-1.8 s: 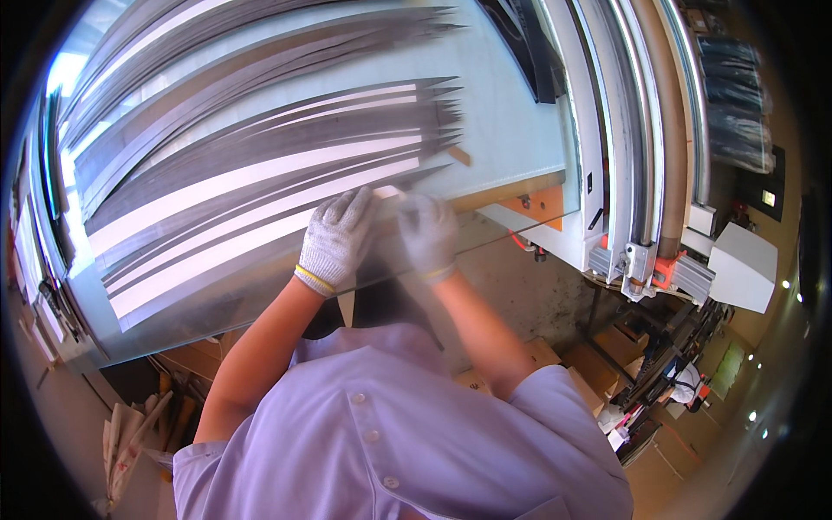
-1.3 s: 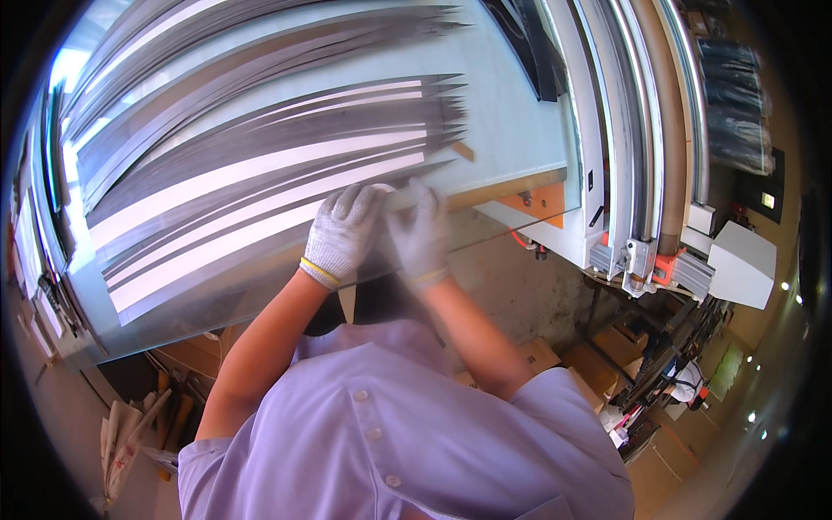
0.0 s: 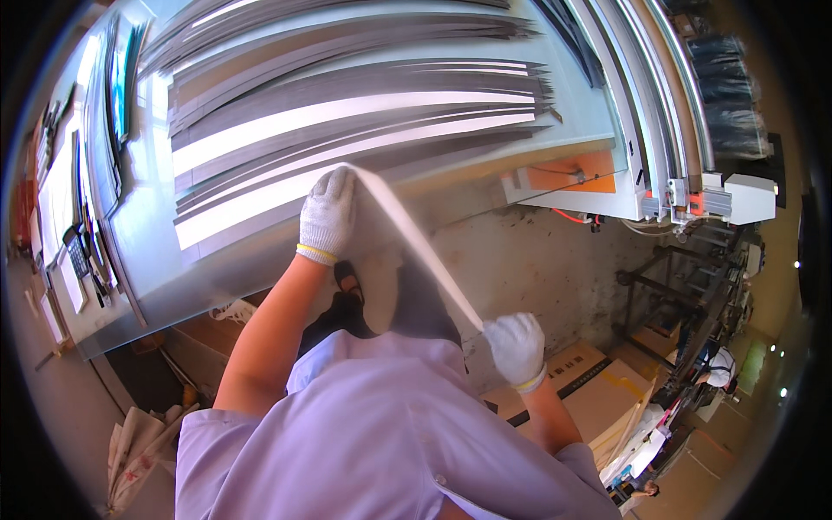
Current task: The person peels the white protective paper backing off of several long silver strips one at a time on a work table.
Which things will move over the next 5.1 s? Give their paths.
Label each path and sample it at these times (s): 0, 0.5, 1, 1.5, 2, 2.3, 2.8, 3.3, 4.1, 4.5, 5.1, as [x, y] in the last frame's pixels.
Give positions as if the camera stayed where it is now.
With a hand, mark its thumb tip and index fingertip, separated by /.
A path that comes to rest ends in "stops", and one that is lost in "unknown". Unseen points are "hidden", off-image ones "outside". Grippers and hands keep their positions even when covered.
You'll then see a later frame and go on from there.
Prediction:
white paper backing strip: [354, 170] [340, 182] [302, 193] [289, 297] [274, 239] [270, 273] [272, 278] [270, 265] [227, 329] [160, 426] hidden
long silver strip: [341, 186] [349, 193] [341, 198] [324, 191] [320, 199] [308, 200] [294, 205] [312, 202] [328, 200] [313, 212] [352, 192]
left hand: [354, 198]/[352, 172] [377, 209]/[369, 180] [323, 220]/[318, 199] [230, 245]/[223, 230] [226, 248]/[215, 235] [230, 252]/[217, 238] [218, 259]/[203, 245] [213, 245]/[210, 237] [191, 351]/[186, 345] [142, 455]/[134, 450] [226, 284]/[194, 269]
right hand: [490, 332]/[490, 321] [387, 172]/[396, 159] [367, 249]/[365, 248] [375, 376]/[353, 370] [262, 250]/[264, 214] [225, 236]/[221, 222] [230, 243]/[220, 241] [237, 211]/[244, 203] [258, 209]/[272, 197] [268, 199]/[282, 193] [361, 183]/[381, 181]

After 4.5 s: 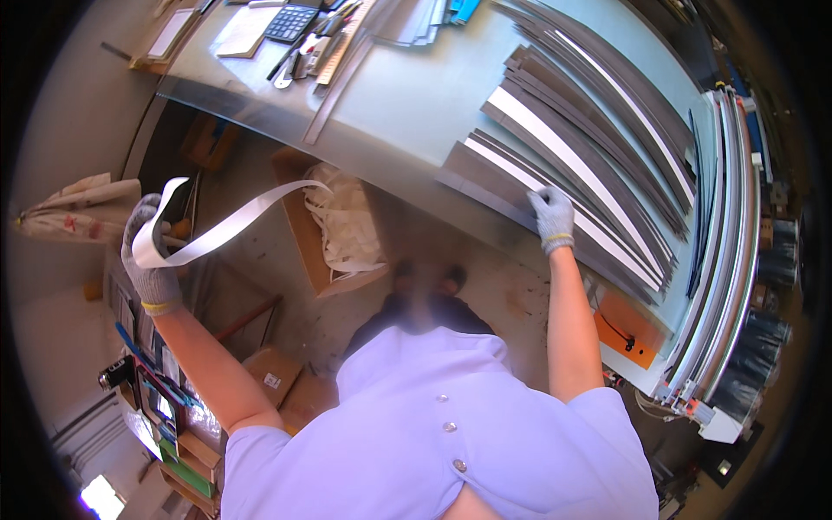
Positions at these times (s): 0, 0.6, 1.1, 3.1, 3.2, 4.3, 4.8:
long silver strip: [546, 230] [554, 239] [548, 238] [621, 154] [618, 155] hidden hidden
left hand: [162, 226]/[158, 210] [443, 204]/[437, 167] [437, 181]/[425, 137] [597, 137]/[604, 131] [594, 141]/[602, 133] [627, 302]/[641, 291] [632, 303]/[641, 295]
right hand: [529, 192]/[535, 198] [565, 240]/[575, 251] [560, 241]/[571, 250] [631, 332]/[639, 326] [630, 333]/[638, 328] [647, 294]/[648, 292] [648, 294]/[648, 292]

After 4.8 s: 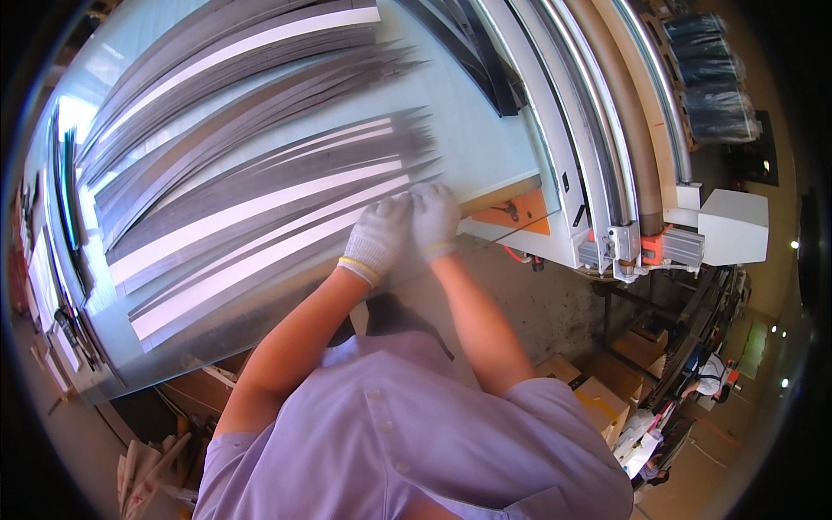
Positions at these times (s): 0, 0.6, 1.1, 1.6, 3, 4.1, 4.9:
left hand: [399, 231]/[408, 203] [398, 233]/[407, 205] [395, 237]/[406, 207] [400, 233]/[405, 208] [301, 131]/[289, 81] [314, 211]/[291, 176] [380, 230]/[381, 203]
right hand: [415, 193]/[415, 190] [415, 194]/[415, 190] [414, 203]/[413, 199] [433, 196]/[437, 192] [413, 196]/[420, 187] [373, 161]/[391, 121] [493, 222]/[507, 216]

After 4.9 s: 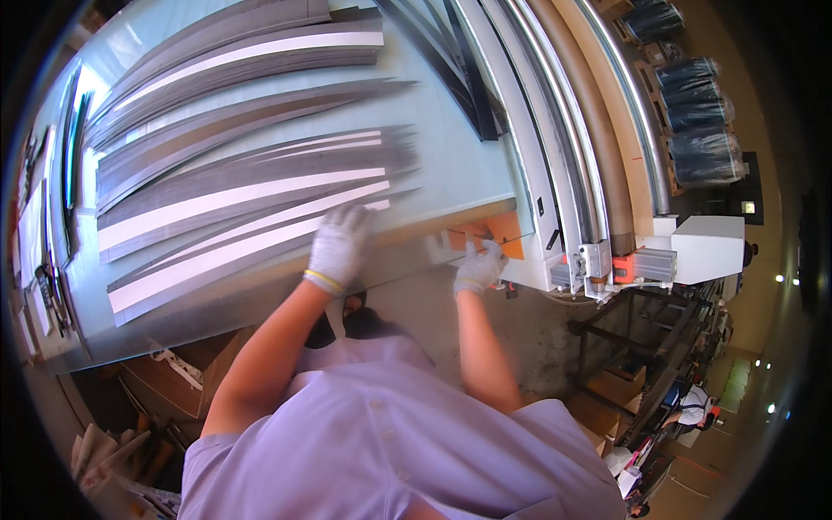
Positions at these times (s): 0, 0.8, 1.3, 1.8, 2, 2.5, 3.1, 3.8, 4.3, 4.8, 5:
left hand: [362, 234]/[366, 208] [379, 235]/[387, 205] [379, 234]/[387, 204] [380, 235]/[386, 204] [380, 236]/[385, 205] [380, 238]/[384, 207] [378, 239]/[382, 209] [374, 240]/[380, 213] [375, 237]/[377, 213] [368, 235]/[374, 210] [367, 236]/[373, 210]
right hand: [470, 243]/[484, 238] [404, 205]/[403, 198] [401, 208]/[400, 202] [400, 221]/[397, 210] [401, 223]/[397, 210] [403, 219]/[403, 208] [396, 217]/[400, 197] [389, 209]/[402, 193] [389, 204]/[408, 195] [390, 201]/[408, 187] [385, 203]/[407, 186]

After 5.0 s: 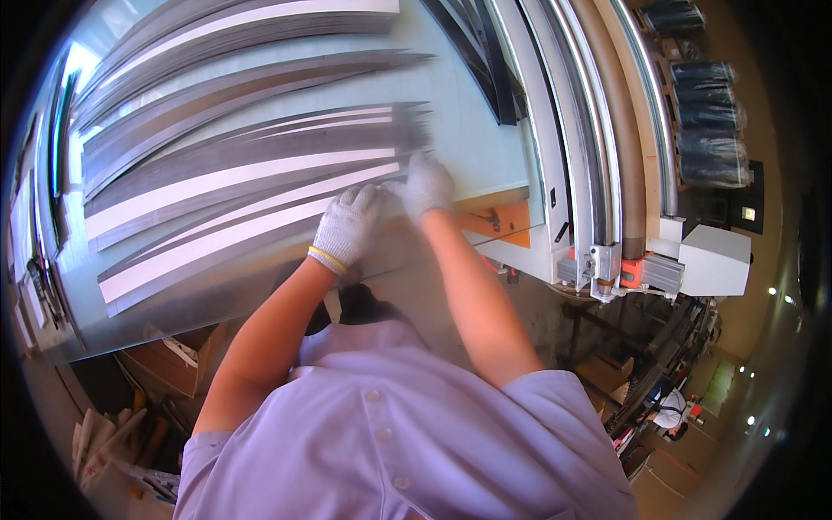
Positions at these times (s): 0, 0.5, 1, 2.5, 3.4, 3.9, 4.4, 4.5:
right hand: [390, 184]/[414, 166] [398, 180]/[416, 167] [432, 216]/[435, 200] [407, 195]/[406, 188] [400, 198]/[405, 195] [396, 199]/[400, 189] [442, 253]/[443, 235] [443, 261]/[444, 247]

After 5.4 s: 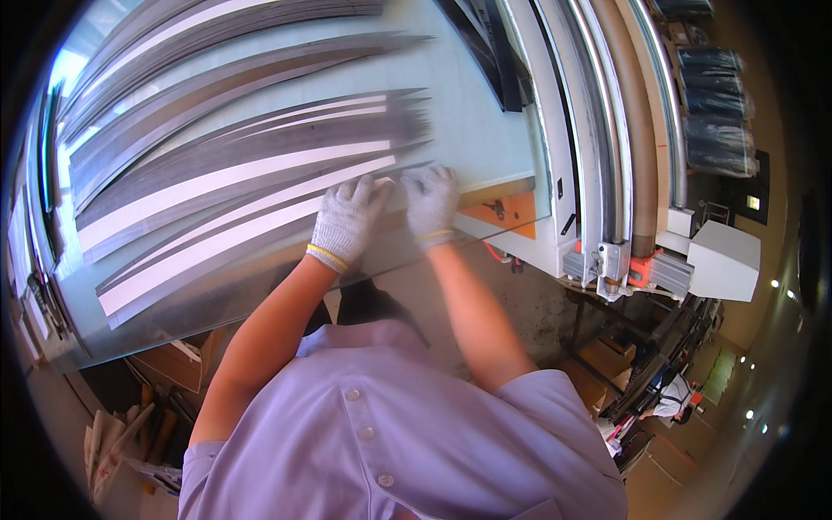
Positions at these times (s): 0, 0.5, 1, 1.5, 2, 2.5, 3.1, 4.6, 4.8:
white paper backing strip: [239, 233] [233, 235] [235, 235] [230, 229] [233, 235] [231, 230] [230, 229] [223, 241] [207, 246]
long silver strip: [250, 242] [244, 243] [246, 243] [242, 238] [244, 244] [241, 239] [240, 237] [238, 247] [221, 249]
left hand: [375, 212]/[389, 180] [367, 215]/[374, 184] [367, 216]/[375, 187] [365, 221]/[371, 192] [368, 229]/[370, 199] [366, 227]/[370, 197] [358, 230]/[360, 204] [316, 243]/[312, 214] [263, 250]/[261, 224]
right hand: [406, 179]/[408, 177] [417, 177]/[424, 169] [390, 187]/[396, 184] [383, 199]/[393, 183] [382, 198]/[384, 189] [384, 207]/[384, 198] [378, 221]/[378, 216] [328, 244]/[331, 244] [301, 319]/[297, 313]

